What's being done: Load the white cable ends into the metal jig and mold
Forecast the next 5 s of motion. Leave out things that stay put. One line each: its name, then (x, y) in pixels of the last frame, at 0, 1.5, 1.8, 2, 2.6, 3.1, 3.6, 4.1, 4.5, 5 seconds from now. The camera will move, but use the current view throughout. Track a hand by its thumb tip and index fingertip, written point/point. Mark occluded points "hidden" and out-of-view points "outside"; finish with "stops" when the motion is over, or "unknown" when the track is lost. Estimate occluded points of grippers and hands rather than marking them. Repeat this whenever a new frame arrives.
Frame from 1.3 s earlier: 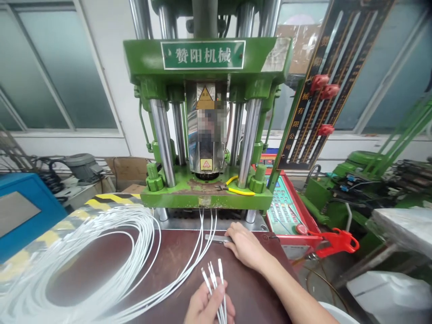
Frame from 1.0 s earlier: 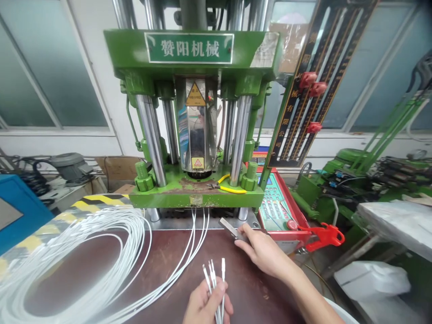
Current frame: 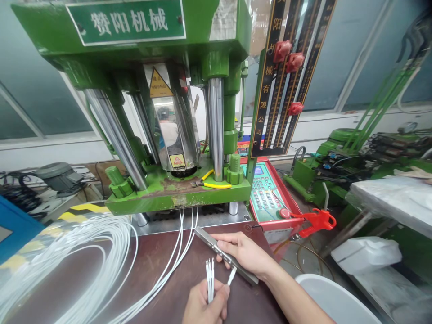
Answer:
left hand: (230, 280)/(224, 301) (221, 286)/(221, 298) (222, 281)/(224, 294) (223, 283)/(223, 297) (227, 282)/(221, 299) (223, 276)/(222, 292) (217, 276)/(216, 294) (219, 275)/(212, 295) (217, 272)/(212, 291) (207, 267)/(209, 279)
right hand: (219, 242)/(210, 236) (219, 251)/(209, 247) (219, 249)/(208, 244) (219, 249)/(208, 244) (219, 249)/(208, 244) (217, 251)/(207, 246) (219, 248)/(209, 243) (219, 250)/(210, 247) (219, 251)/(209, 245) (219, 257)/(211, 248)

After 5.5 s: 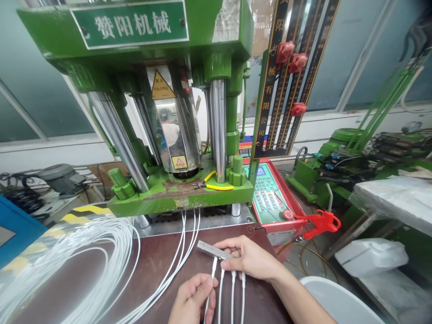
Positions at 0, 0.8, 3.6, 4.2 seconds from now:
metal jig bar: (228, 257) (228, 257) hidden (219, 268)
metal jig bar: hidden hidden (190, 267) (185, 290)
bunch of four white cables: (225, 293) (225, 291) (216, 291) (216, 291)
bunch of four white cables: (187, 243) (187, 243) (184, 300) outside
white plastic runner: hidden hidden (187, 273) (189, 295)
right hand: (222, 268)/(213, 252) (226, 270)/(212, 253) (209, 245)/(205, 255) (210, 308)/(192, 283)

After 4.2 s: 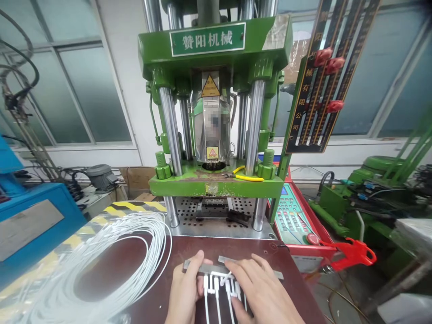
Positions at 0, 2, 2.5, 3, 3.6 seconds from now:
metal jig bar: (216, 270) (220, 245) (230, 237) (227, 241) (232, 244)
bunch of four white cables: (220, 306) (225, 276) hidden hidden hidden
right hand: (242, 295)/(223, 265) (216, 243)/(216, 253) (232, 239)/(234, 236) (227, 245)/(230, 241) (266, 272)/(265, 262)

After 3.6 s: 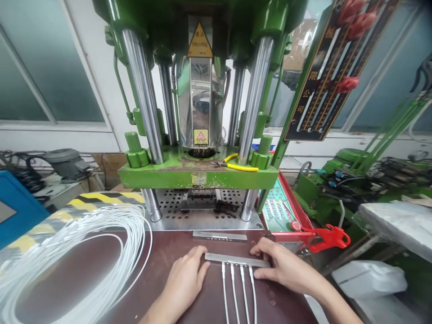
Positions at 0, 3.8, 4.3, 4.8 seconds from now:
bunch of four white cables: (239, 292) (203, 227) (204, 237) (207, 238)
left hand: (205, 261)/(207, 256) (196, 206)/(202, 198) (203, 208)/(207, 200) (210, 206)/(213, 196)
right hand: (254, 267)/(253, 256) (205, 194)/(204, 198) (212, 194)/(209, 196) unknown

